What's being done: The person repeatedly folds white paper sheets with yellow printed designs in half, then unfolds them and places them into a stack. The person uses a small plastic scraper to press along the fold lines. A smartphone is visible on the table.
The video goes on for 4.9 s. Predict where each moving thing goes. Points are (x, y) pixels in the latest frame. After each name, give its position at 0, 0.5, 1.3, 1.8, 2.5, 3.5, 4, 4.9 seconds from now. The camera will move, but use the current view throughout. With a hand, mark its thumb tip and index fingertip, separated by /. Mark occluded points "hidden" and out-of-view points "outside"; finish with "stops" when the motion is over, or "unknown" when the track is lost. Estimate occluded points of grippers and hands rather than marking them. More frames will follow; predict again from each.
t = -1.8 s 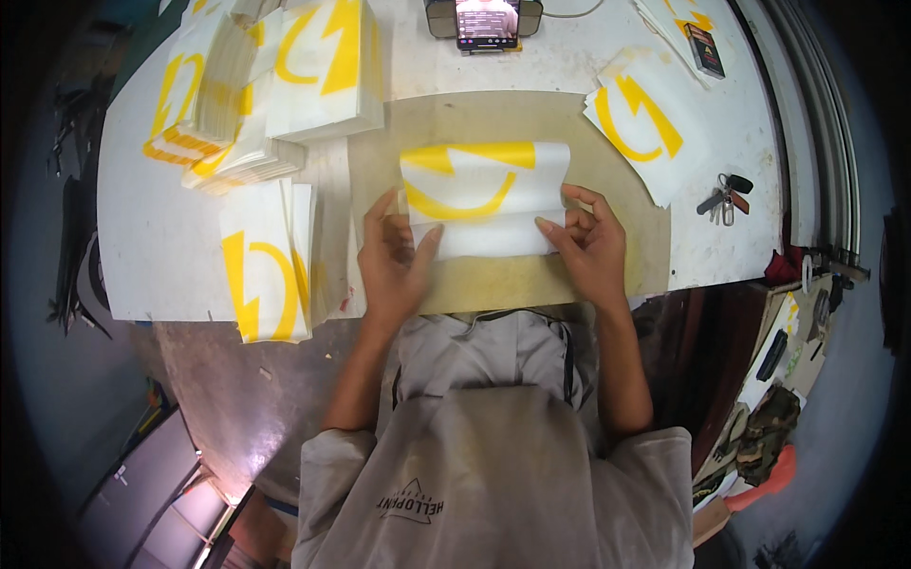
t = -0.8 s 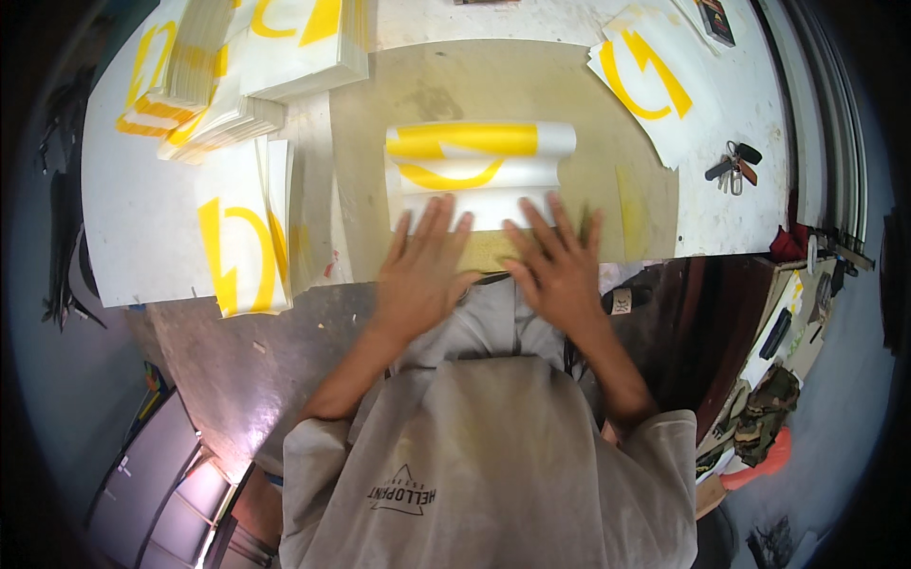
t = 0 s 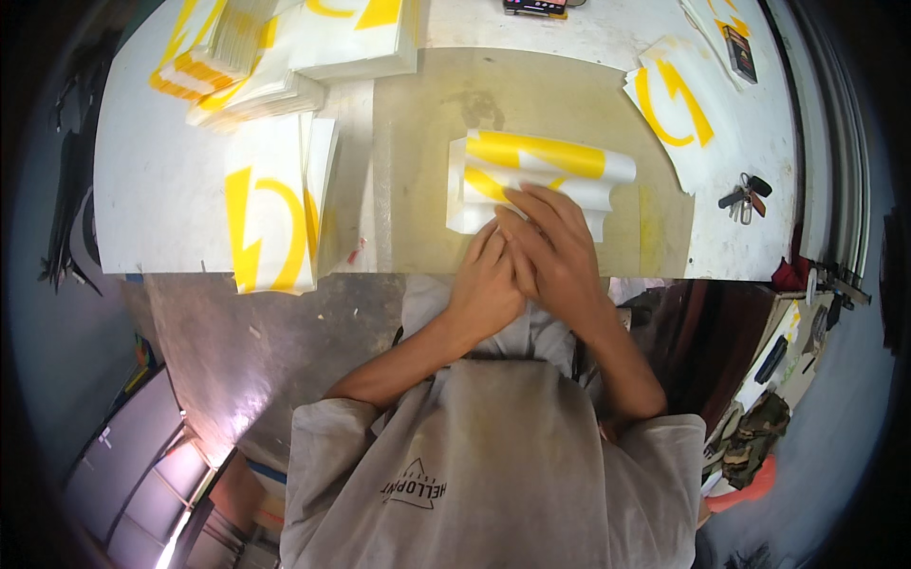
white paper sheet with yellow printed design: (532, 185) (534, 166) (530, 168) (533, 167) (531, 170) (527, 183) stops
left hand: (519, 274)/(525, 235) (518, 225)/(492, 142) (514, 231)/(482, 135) (504, 244)/(477, 101) (483, 209)/(488, 174) (494, 239)/(504, 218) (489, 242)/(499, 223) (502, 242)/(499, 224)
right hand: (506, 240)/(501, 213) (514, 166)/(514, 115) (514, 188)/(541, 142) (508, 158)/(527, 108) (568, 214)/(570, 185) (569, 244)/(568, 228) (564, 248)/(566, 235) (558, 240)/(566, 234)

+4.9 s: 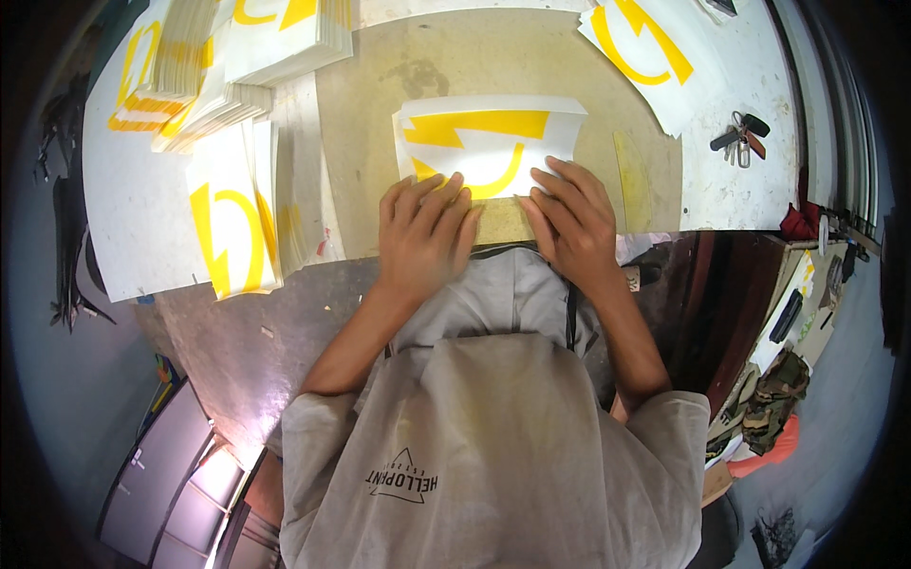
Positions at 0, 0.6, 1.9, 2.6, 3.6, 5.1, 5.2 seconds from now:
white paper sheet with yellow printed design: (487, 149) (490, 153) (483, 147) (485, 149) (492, 138) (466, 144) (466, 142)
small translucent yellow plastic scraper: (629, 175) (629, 175) (626, 163) (536, 165) (476, 228) (608, 181) (601, 181)
left hand: (470, 212)/(464, 193) (411, 205)/(419, 180) (491, 183)/(448, 115) (497, 187)/(448, 120) (466, 115)/(477, 87) (504, 218)/(500, 177) (509, 212)/(501, 188)
right hand: (530, 202)/(538, 194) (584, 193)/(574, 175) (608, 173)/(643, 150) (548, 179)/(548, 163) (517, 237)/(511, 221) (623, 203)/(634, 183) (615, 203)/(627, 184)

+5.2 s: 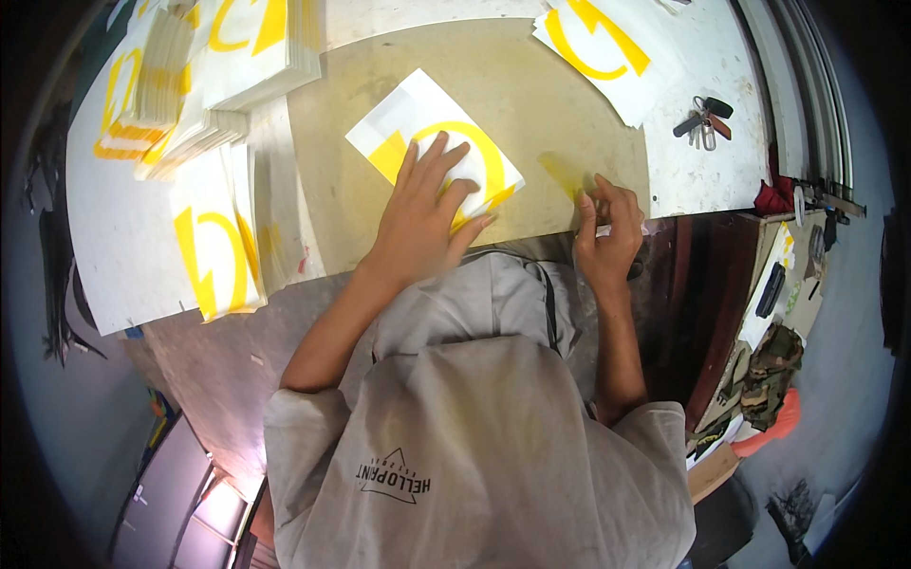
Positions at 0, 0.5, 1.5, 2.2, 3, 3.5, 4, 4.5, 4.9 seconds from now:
white paper sheet with yellow printed design: (434, 154) (431, 150) (424, 152) (424, 153) (424, 153) (419, 172) (418, 168) (392, 160) (205, 203)
small translucent yellow plastic scraper: (567, 178) (541, 208) (543, 183) (538, 188) (573, 178) (575, 158) (572, 154) (584, 169) (574, 159)
left hand: (481, 217)/(471, 195) (469, 208)/(460, 205) (466, 200)/(490, 176) (464, 200)/(492, 175) (462, 196)/(487, 170) (482, 233)/(465, 197) (484, 227)/(463, 202) (412, 204)/(394, 194) (222, 300)/(225, 279)
right hand: (585, 199)/(595, 179) (561, 223)/(573, 204) (566, 199)/(575, 178) (554, 206)/(563, 184) (589, 197)/(601, 179) (587, 176)/(601, 162) stops

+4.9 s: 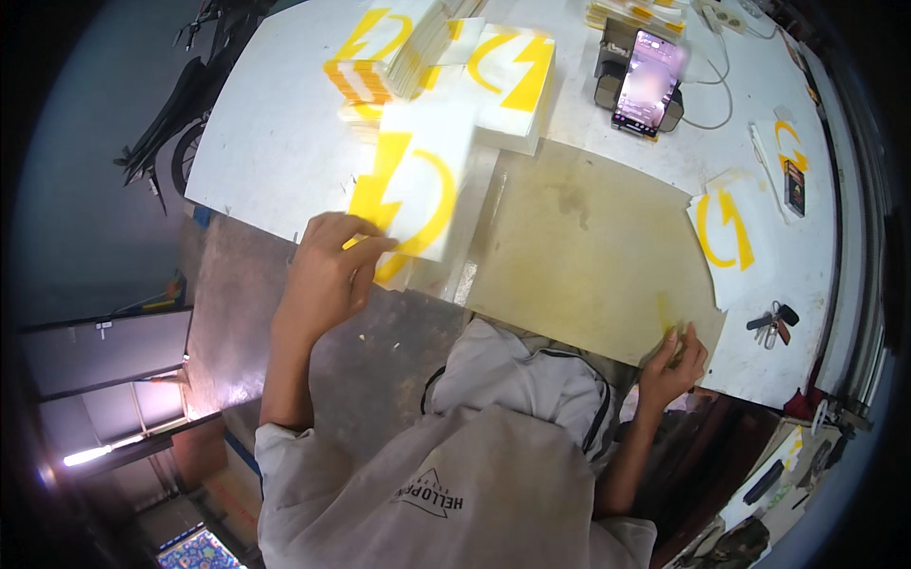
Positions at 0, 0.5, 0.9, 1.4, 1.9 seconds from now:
white paper sheet with yellow printed design: (411, 182) (392, 205) (395, 219) (394, 210) (394, 204)
small translucent yellow plastic scraper: (666, 316) (686, 319) (667, 319) (664, 318) (673, 331)
left hand: (371, 259)/(388, 247) (358, 277)/(371, 258) (363, 278)/(367, 265) (434, 235)/(367, 161) (424, 233)/(363, 167)
right hand: (675, 334)/(688, 322) (695, 312)/(706, 303) (675, 311)/(684, 302) (668, 309)/(680, 297) (708, 271)/(737, 252)

